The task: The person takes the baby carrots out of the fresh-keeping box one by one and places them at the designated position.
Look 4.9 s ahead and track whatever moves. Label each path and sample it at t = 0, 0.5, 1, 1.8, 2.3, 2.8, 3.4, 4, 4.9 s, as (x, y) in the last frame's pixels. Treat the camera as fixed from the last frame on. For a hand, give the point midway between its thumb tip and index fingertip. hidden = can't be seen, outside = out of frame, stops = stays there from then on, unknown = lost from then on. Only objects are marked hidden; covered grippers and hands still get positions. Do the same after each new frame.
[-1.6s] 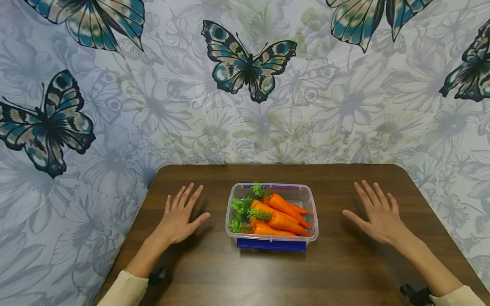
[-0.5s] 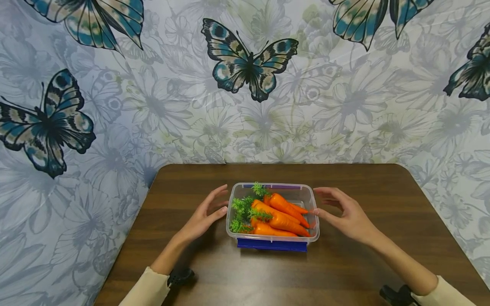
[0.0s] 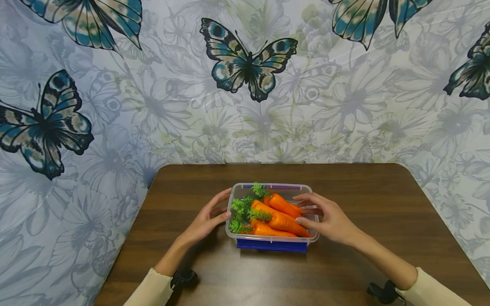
orange carrot with green top: (286, 224) (286, 224) (287, 223) (286, 223) (292, 214) (303, 205) (321, 195) (344, 194) (371, 195)
right hand: (289, 210) (278, 216) (273, 221) (272, 219) (274, 207) (290, 192) (313, 181) (336, 178) (365, 180)

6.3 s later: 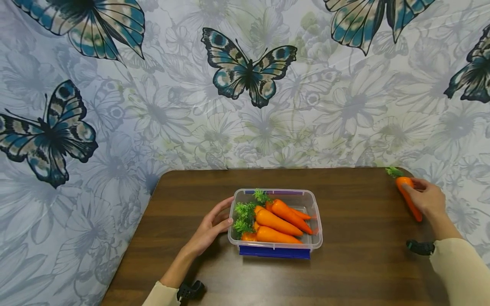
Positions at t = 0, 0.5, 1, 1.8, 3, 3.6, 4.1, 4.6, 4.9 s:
orange carrot with green top: (410, 197) (415, 196) (419, 194) (421, 195) stops
right hand: (403, 181) (409, 182) (411, 184) (413, 187) (411, 183) (378, 177) (349, 179) (326, 184) (313, 190)

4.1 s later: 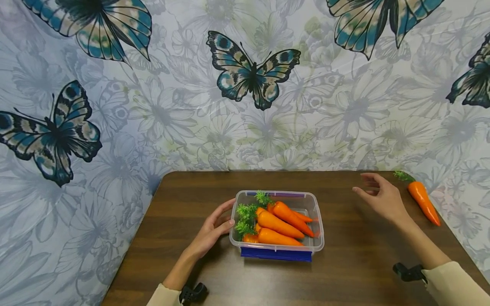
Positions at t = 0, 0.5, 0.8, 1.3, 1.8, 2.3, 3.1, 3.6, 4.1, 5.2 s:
orange carrot with green top: (292, 218) (292, 218) (292, 218) (292, 218) (292, 218) (292, 218) (291, 217) (292, 216) (290, 214) (305, 208)
right hand: (351, 182) (328, 187) (315, 192) (297, 201) (286, 204) (279, 208) (275, 211) (275, 209) (273, 205) (292, 195)

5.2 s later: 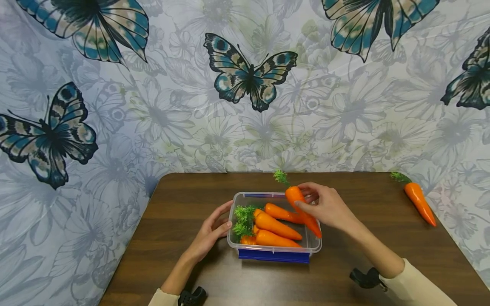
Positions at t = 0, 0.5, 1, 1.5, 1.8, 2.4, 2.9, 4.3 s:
orange carrot with green top: (302, 209) (316, 207) (329, 208) (346, 210) (354, 211) (368, 210) (379, 210) (401, 204)
right hand: (290, 196) (304, 193) (317, 193) (333, 194) (342, 195) (357, 195) (369, 196) (391, 192)

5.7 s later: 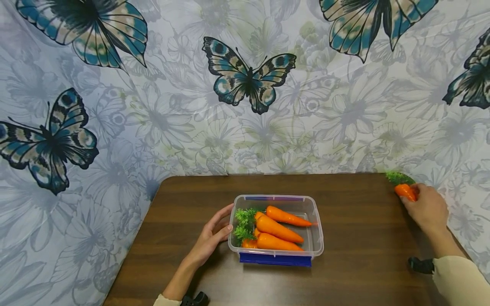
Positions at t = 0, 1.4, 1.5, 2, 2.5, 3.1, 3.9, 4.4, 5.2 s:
right hand: (400, 192) (399, 193) (399, 193) (400, 193) (397, 193) (356, 190) (310, 199) (288, 209) (268, 223)

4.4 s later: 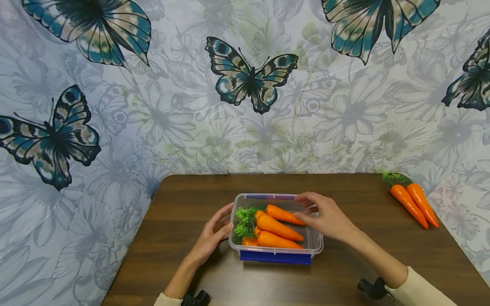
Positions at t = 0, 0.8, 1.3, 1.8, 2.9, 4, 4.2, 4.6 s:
orange carrot with green top: (278, 227) (278, 227) (277, 228) (278, 228) (282, 225) (293, 217) (297, 215) (302, 211)
right hand: (288, 209) (268, 222) (265, 223) (263, 224) (268, 217) (280, 207) (284, 206) (291, 202)

